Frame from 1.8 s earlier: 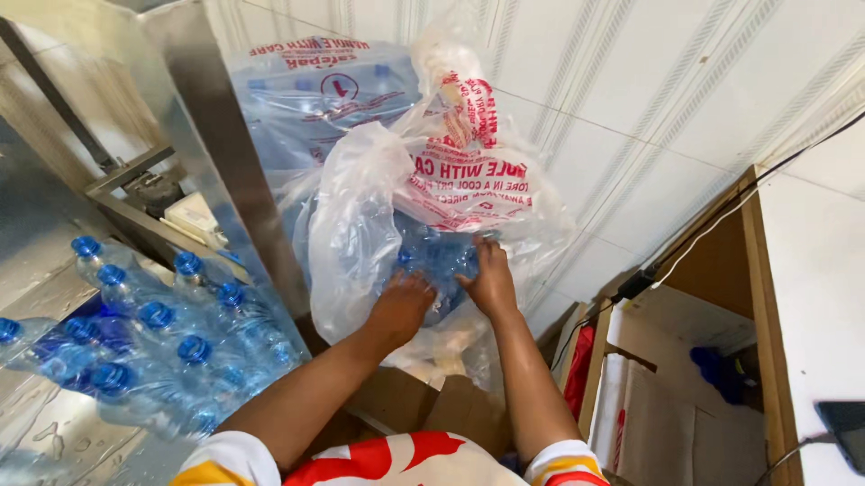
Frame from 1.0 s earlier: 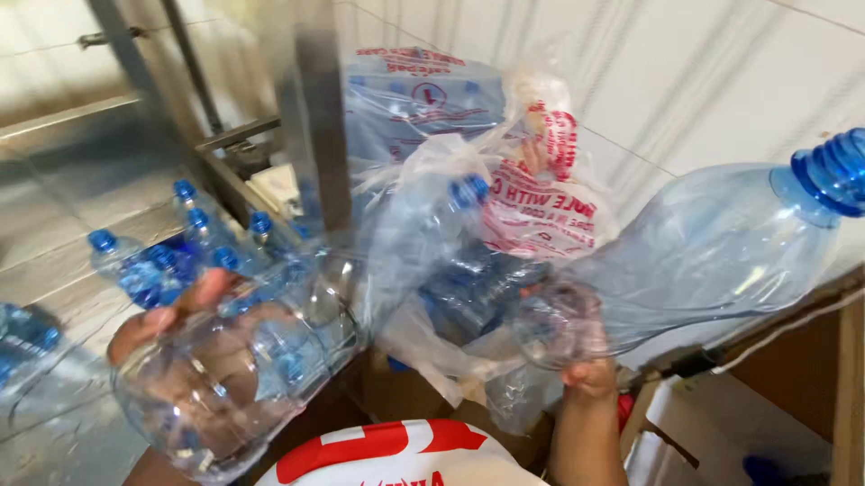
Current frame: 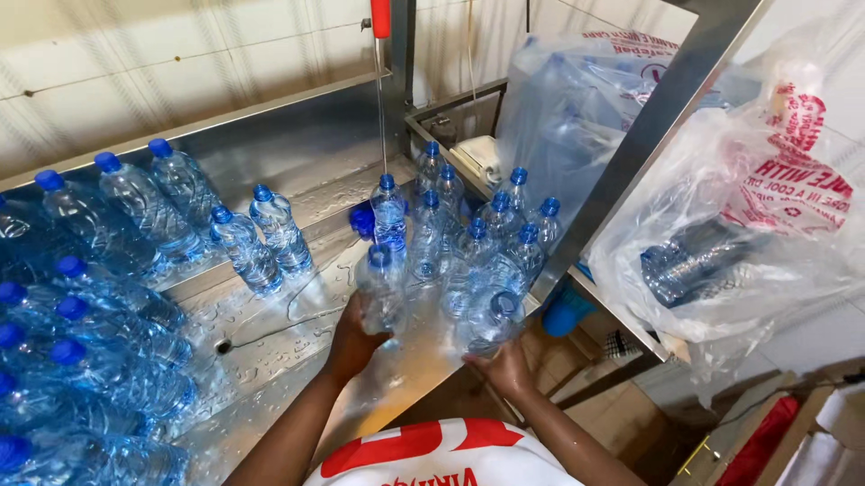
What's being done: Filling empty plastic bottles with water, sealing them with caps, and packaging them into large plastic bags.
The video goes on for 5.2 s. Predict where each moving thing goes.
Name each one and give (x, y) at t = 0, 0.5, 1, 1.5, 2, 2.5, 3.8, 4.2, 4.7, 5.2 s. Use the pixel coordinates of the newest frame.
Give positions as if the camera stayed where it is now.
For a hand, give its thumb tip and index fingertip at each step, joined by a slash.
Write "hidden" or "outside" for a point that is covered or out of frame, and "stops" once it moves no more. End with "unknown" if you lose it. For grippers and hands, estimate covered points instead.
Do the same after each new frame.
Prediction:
clear plastic bottle with blue neck: (383, 290) (433, 251) (426, 268) (436, 325) (452, 322) (438, 320) (423, 68) (405, 119) (397, 209) (392, 226)
clear plastic bottle with blue neck: (489, 324) (491, 301) (494, 297) (485, 289) stops
clear plastic bottle with blue neck: (389, 216) (389, 216) (389, 216) (389, 216) (389, 216) (389, 216) (390, 205) (390, 205) (353, 230) (249, 287)
left hand: (397, 334)/(371, 294) (434, 292)/(414, 252) (430, 299)/(407, 263) (434, 359)/(421, 312) (446, 360)/(428, 311) (405, 333)/(382, 294) (409, 222)/(379, 194) (405, 214)/(378, 194) (369, 240)/(339, 226) (272, 286)/(228, 284)
right hand: (457, 361)/(480, 332) (453, 342)/(505, 309) (469, 334)/(508, 308) (470, 332)/(496, 320) (478, 342)/(491, 358) (432, 305)/(423, 280) (441, 32)/(453, 24) (417, 94)/(417, 71) (397, 172)/(398, 157) (393, 192)/(391, 179)

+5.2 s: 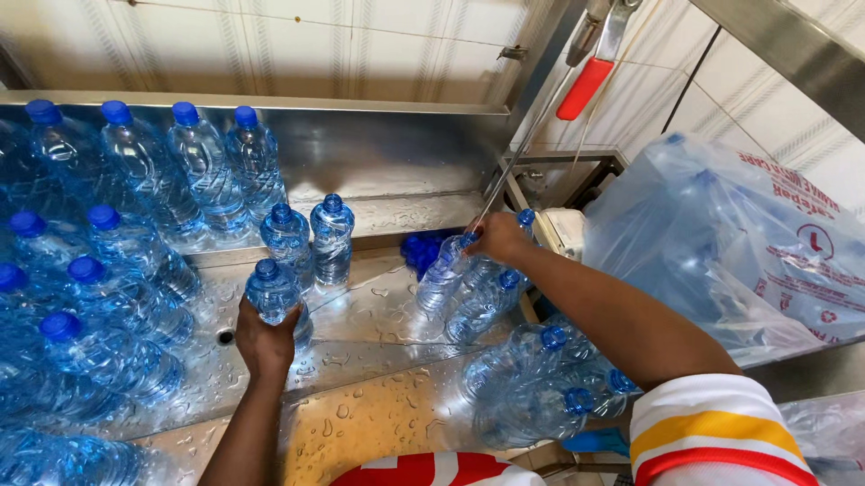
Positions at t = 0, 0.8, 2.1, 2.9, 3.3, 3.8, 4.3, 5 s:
pile of blue bottle caps: (422, 250) (422, 250) (403, 259) (364, 266) (351, 272) (356, 295) (369, 327) (375, 340)
left hand: (300, 307)/(256, 289) (384, 323)/(363, 300) (413, 268)/(426, 260) (401, 271)/(429, 257) (401, 285)/(402, 283) (396, 278)/(378, 253) (368, 295)/(345, 275) (370, 309)/(339, 298)
right hand: (465, 253)/(467, 237) (457, 256)/(469, 236) (608, 282)/(599, 254) (632, 333)/(621, 303) (651, 350)/(640, 321) (621, 332)/(608, 308) (589, 333)/(579, 305) (574, 364)/(557, 337)

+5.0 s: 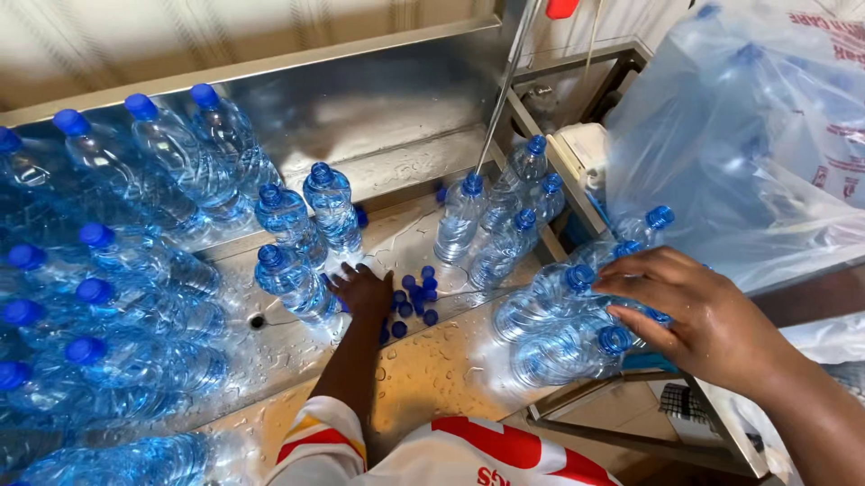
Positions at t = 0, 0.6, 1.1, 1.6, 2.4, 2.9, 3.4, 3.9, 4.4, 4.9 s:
pile of blue bottle caps: (403, 302) (404, 307) (404, 307) (404, 307) (404, 307) (415, 313) (417, 309) (415, 309) (423, 304) (408, 304)
left hand: (392, 272)/(360, 267) (363, 276)/(345, 259) (385, 240)/(374, 219) (421, 204)/(445, 193) (433, 216)/(440, 208) (409, 284)/(412, 267) (393, 291)/(385, 278) (389, 287)/(390, 277) (412, 301)/(403, 297) (483, 253)/(483, 244)
right hand: (614, 316)/(592, 289) (602, 321)/(578, 294) (601, 319)/(581, 295) (606, 297)/(586, 277) (636, 295)/(613, 278) (640, 398)/(618, 376) (614, 379)/(592, 359) (600, 373)/(581, 355) (736, 362)/(720, 347) outside

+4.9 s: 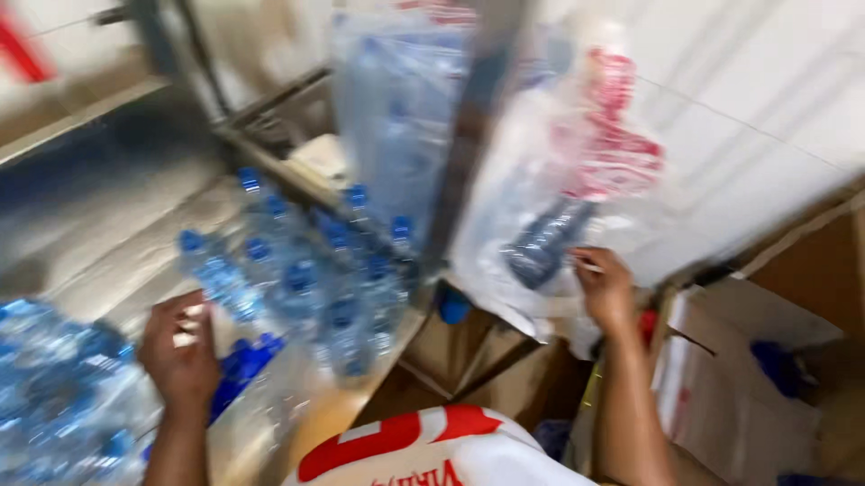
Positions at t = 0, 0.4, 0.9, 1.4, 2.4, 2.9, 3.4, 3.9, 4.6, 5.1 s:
clear plastic bottle with blue neck: (220, 277) (220, 277) (220, 277) (220, 277) (220, 277) (220, 277) (220, 277) (220, 277) (220, 277) (218, 258)
clear plastic bottle with blue neck: (346, 337) (346, 337) (346, 337) (346, 337) (342, 357) (340, 368) (305, 375) (241, 388) (224, 235) (213, 141)
large clear plastic bag with red print: (568, 209) (571, 202) (569, 164) (582, 185) (521, 218) (462, 251) (462, 251) hidden hidden hidden
left hand: (207, 305)/(206, 296) (547, 268)/(554, 255) (501, 170)/(469, 135) (516, 209)/(487, 177) (266, 380)/(256, 348) (235, 387)/(232, 360) (284, 407)/(271, 360) (267, 415)/(241, 377) (196, 336)/(179, 332) (248, 271)/(181, 259)
right hand: (577, 265)/(568, 251) (527, 266)/(523, 253) (597, 136)/(617, 109) (558, 223)/(548, 222) (352, 261)/(341, 256) (370, 335)/(343, 310) (338, 349)/(317, 323) (269, 389)/(231, 353) unknown

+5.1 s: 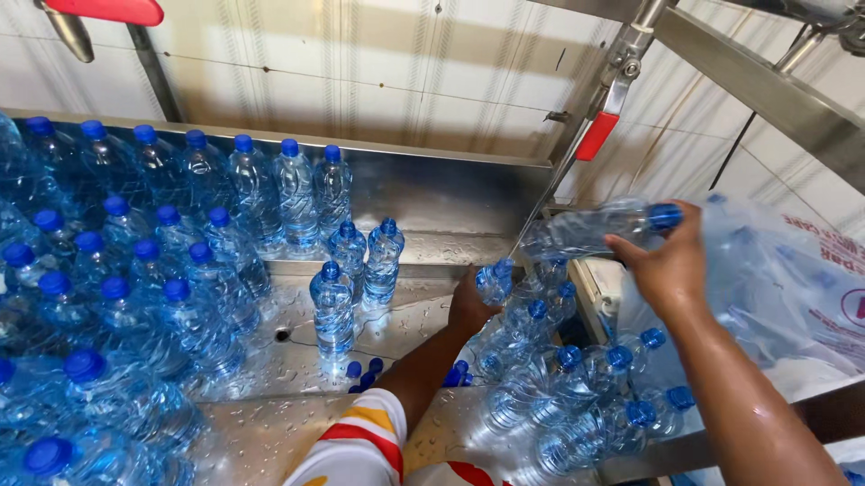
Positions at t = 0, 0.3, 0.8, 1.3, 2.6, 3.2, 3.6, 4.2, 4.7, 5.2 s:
clear plastic bottle with blue neck: (493, 286) (469, 281) (430, 249) (429, 259) stops
clear plastic bottle with blue neck: (595, 229) (520, 252) (492, 281) (491, 283) (495, 295) (492, 297) (492, 297) (492, 297) (492, 297) (493, 285)
pile of blue bottle caps: (412, 374) (412, 374) (412, 374) (412, 374) (412, 374) (412, 374) (412, 374) (412, 374) (440, 353) (412, 318)
left hand: (503, 309)/(474, 269) (485, 294)/(463, 271) (447, 250)/(417, 235) (454, 264)/(412, 247) (502, 314)/(475, 273) (386, 374)/(383, 347) outside/(36, 458) (393, 351)/(361, 277) (438, 348)/(431, 322) (493, 313)/(471, 274)
right hand: (605, 243)/(663, 212) (522, 261)/(552, 228) (499, 276)/(524, 250) (498, 283)/(516, 252) (527, 286)/(539, 243) (388, 368)/(377, 319) (553, 355)/(498, 252) (566, 299)/(555, 273) (556, 316)/(555, 308) (549, 305)/(550, 298)

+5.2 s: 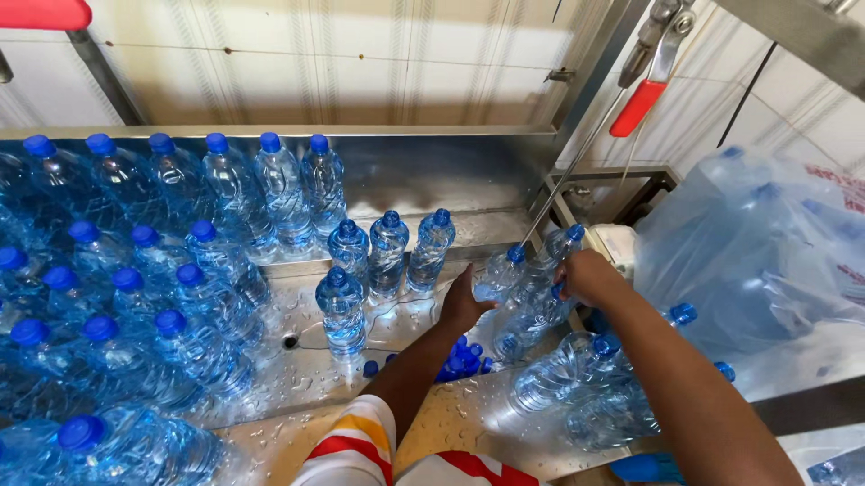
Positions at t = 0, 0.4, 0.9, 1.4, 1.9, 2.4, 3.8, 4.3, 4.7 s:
right hand: (555, 291)/(555, 283) (554, 294)/(554, 287) (551, 295)/(552, 285) (549, 293)/(547, 283) (549, 294)/(546, 283) (548, 293)/(547, 283) (546, 295)/(544, 282) (548, 310)/(543, 284) (544, 314)/(541, 281)

